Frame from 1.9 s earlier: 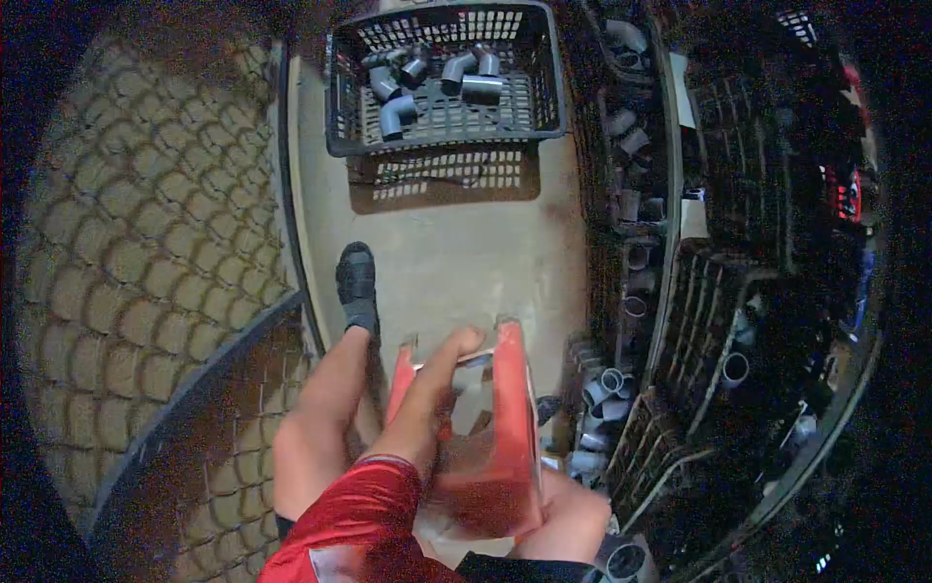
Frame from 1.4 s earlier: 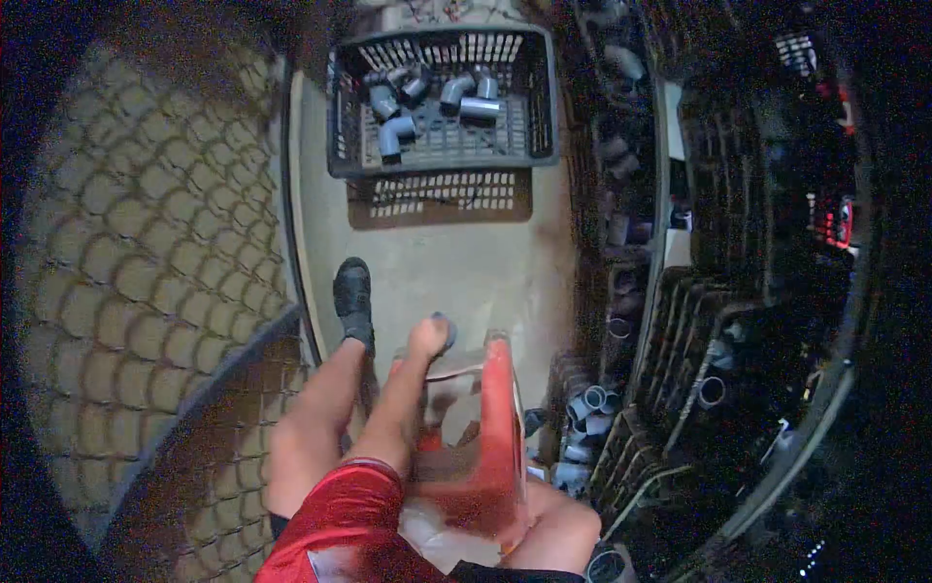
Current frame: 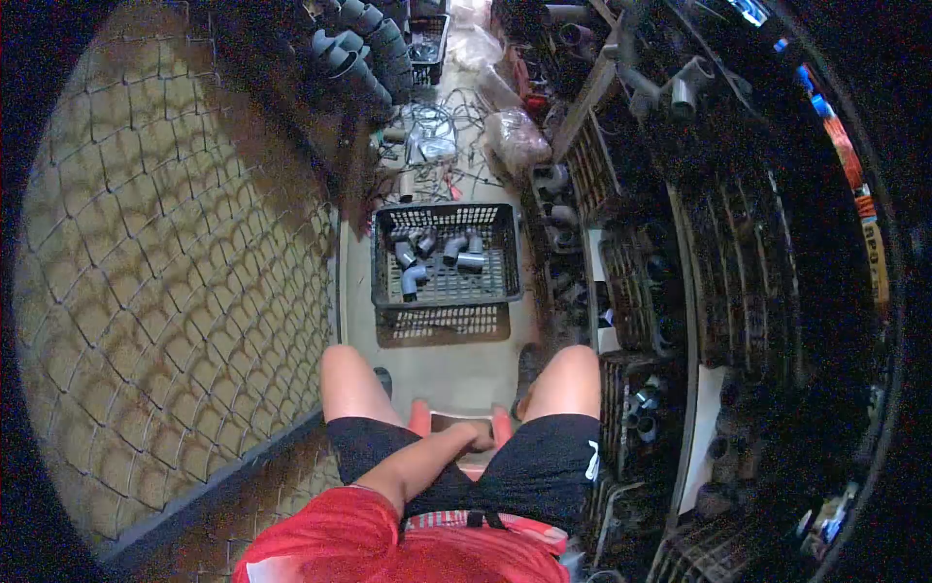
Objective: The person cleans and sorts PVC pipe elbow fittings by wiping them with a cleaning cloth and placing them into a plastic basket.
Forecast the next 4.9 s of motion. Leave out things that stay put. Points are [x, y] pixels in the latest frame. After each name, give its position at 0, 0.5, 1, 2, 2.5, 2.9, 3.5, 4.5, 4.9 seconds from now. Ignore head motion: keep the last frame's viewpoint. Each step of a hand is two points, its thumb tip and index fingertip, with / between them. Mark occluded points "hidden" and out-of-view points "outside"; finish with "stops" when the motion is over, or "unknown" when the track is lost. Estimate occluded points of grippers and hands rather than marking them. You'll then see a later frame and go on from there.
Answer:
pale green cleaning cloth: [415, 235] [415, 235] [415, 235] [423, 237] [474, 359] [456, 445] [422, 443] [504, 484] [484, 509]
gray PVC elbow: hidden [475, 383] [493, 405] [502, 300] [499, 370] [482, 471] [517, 459] [495, 442] [497, 504]

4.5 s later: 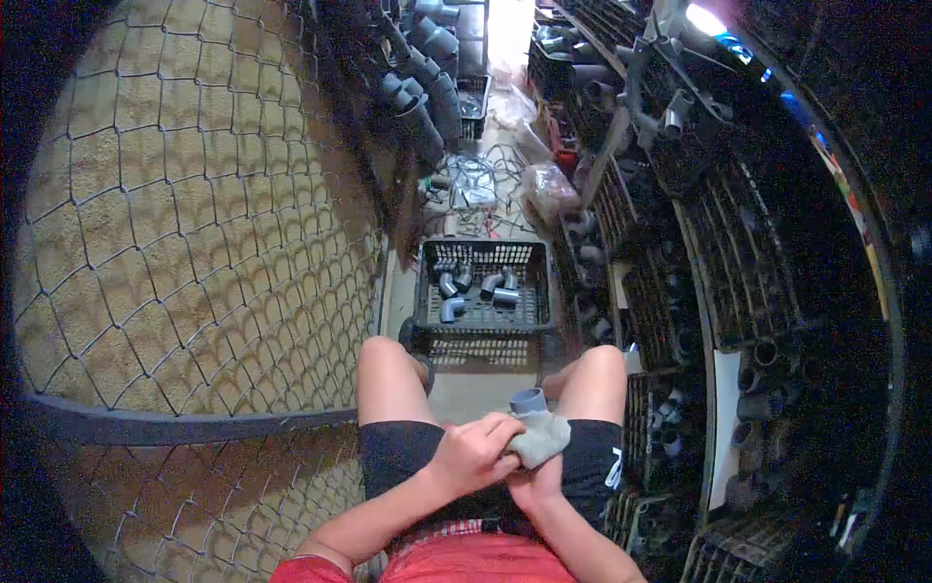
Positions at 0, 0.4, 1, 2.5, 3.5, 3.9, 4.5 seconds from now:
pale green cleaning cloth: [539, 437] [513, 481] [506, 416] [476, 323] [451, 291] [439, 272] [469, 339]
gray PVC elbow: [530, 407] [533, 453] [524, 392] [478, 280] stops
left hand: [510, 452]/[523, 425] [526, 463]/[527, 461] [518, 392]/[522, 386] [473, 332]/[470, 332] [433, 287]/[436, 290] [434, 266]/[437, 271] [460, 334]/[464, 338]
right hand: [556, 422]/[533, 410] [571, 424]/[535, 420] [569, 368]/[553, 395] [554, 316]/[551, 315] [543, 327]/[545, 325] [561, 320]/[562, 316] [592, 398]/[592, 391]

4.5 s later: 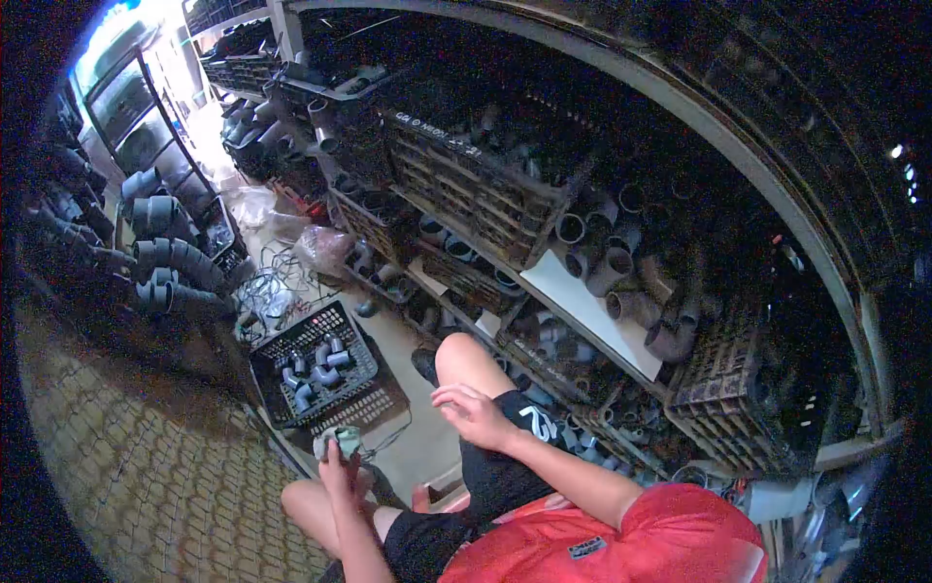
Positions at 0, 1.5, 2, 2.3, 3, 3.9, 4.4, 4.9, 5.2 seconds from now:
pale green cleaning cloth: [336, 442] [411, 452] [374, 479] [389, 459] [416, 501] [346, 460] [337, 407] [334, 382] [347, 383]
gray PVC elbow: hidden [448, 438] [438, 432] [436, 413] [403, 471] [417, 400] [352, 384] [340, 372] [372, 393]
left hand: [330, 441]/[339, 440] [430, 476]/[408, 445] [399, 491]/[375, 477] [440, 481]/[385, 455] [365, 475]/[404, 445] [349, 460]/[341, 450] [332, 367]/[340, 366] [342, 372]/[334, 385] [356, 388]/[346, 384]
right hand: [445, 409]/[441, 404] [452, 408]/[442, 392] [417, 407]/[412, 406] [424, 394]/[413, 401] [384, 478]/[385, 471] [416, 383]/[412, 386] [354, 399]/[348, 370] [375, 381]/[377, 366] [373, 381]/[373, 367]

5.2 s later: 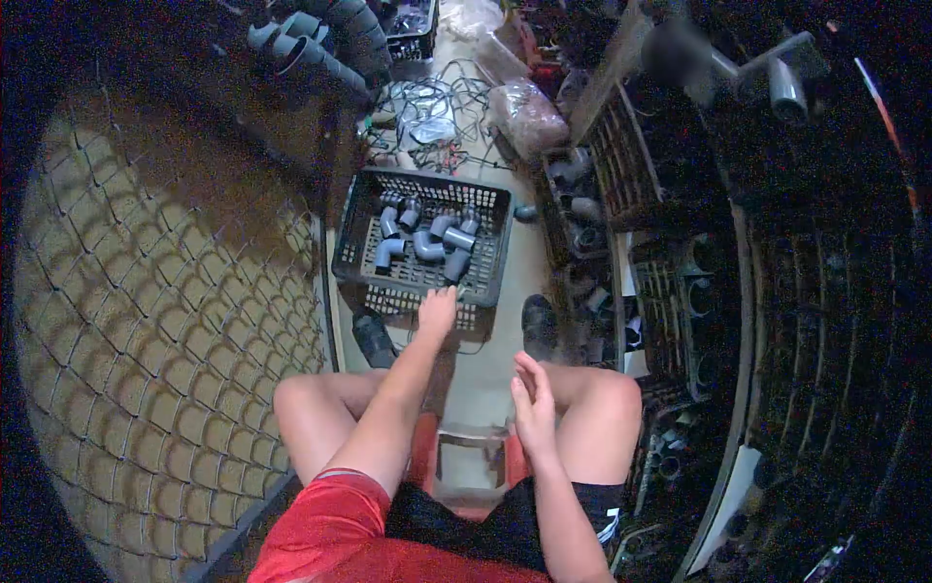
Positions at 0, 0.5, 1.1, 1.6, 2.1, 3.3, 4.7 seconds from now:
pale green cleaning cloth: [453, 293] [470, 367] [470, 458] [505, 540] [483, 533] [484, 581] [437, 335]
gray PVC elbow: hidden hidden [778, 462] [711, 555] [479, 474] [498, 458] [430, 307]
left hand: [459, 306]/[451, 293] [475, 378]/[464, 366] [483, 470]/[472, 454] [512, 550]/[513, 527] [487, 541]/[482, 530] [494, 577]/[496, 559] [430, 327]/[430, 330]
right hand: [512, 382]/[520, 358] [767, 534]/[784, 522] [785, 492]/[802, 482] outside [519, 519]/[499, 500] [542, 520]/[503, 508] [610, 459]/[612, 449]

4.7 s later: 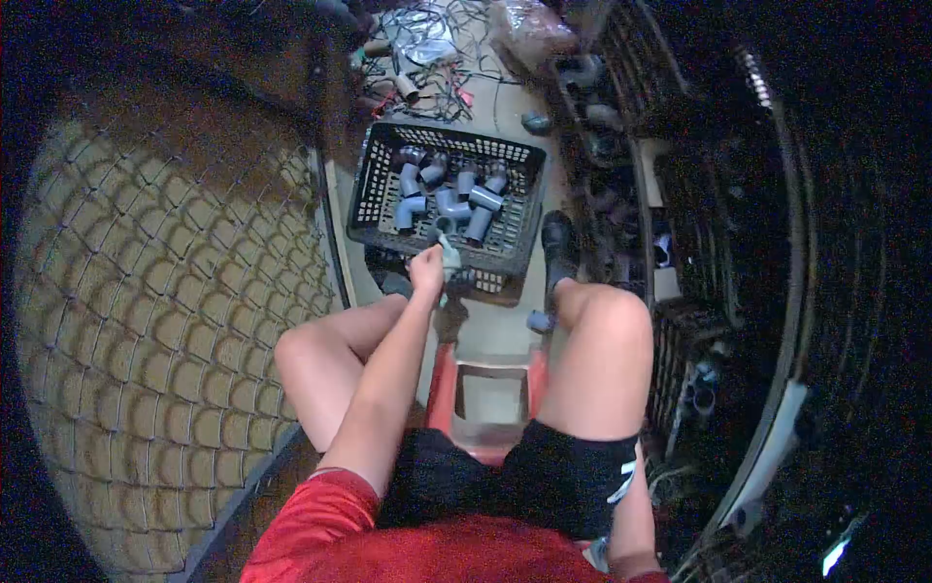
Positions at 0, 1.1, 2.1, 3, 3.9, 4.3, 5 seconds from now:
pale green cleaning cloth: [449, 257] [467, 318] [450, 553] hidden [383, 516] [466, 571] outside
gray PVC elbow: [540, 321] [459, 287] [450, 556] [477, 559] [483, 575] [497, 582] [514, 532]
gray PVC elbow: hidden hidden [591, 535] hidden [537, 572] [515, 555] [508, 549]
left hand: [439, 248]/[440, 252] [471, 321]/[469, 304] [466, 562]/[464, 537] [476, 519]/[487, 487] [462, 536]/[463, 530] [468, 576]/[451, 560] outside/[483, 566]

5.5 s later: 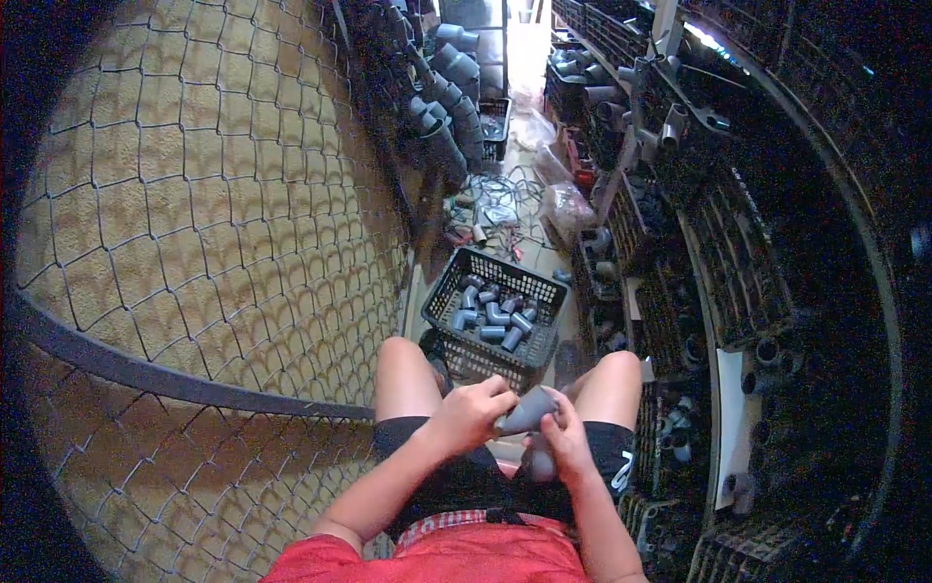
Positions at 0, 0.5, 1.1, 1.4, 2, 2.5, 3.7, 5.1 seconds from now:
pale green cleaning cloth: [504, 420] [496, 425] [529, 424] [513, 392] [501, 364] [502, 345] [502, 469] [501, 466]
gray PVC elbow: [529, 410] [526, 421] [546, 407] [513, 433] [524, 372] [485, 311] stops
gray PVC elbow: [539, 463] hidden hidden hidden [553, 425] [550, 398] [525, 438] [522, 447]
left hand: [499, 422]/[515, 400] [519, 434]/[520, 424] [530, 435]/[517, 399] [507, 397]/[522, 380] [510, 367]/[516, 385] [511, 356]/[507, 350] [536, 440]/[547, 420] [519, 460]/[522, 433]
right hand: [533, 419]/[535, 399] [533, 432]/[549, 398] [527, 429]/[547, 393] [514, 449]/[524, 407] [560, 387]/[565, 374] [583, 387]/[579, 371] [519, 436]/[531, 417] [525, 432]/[525, 427]

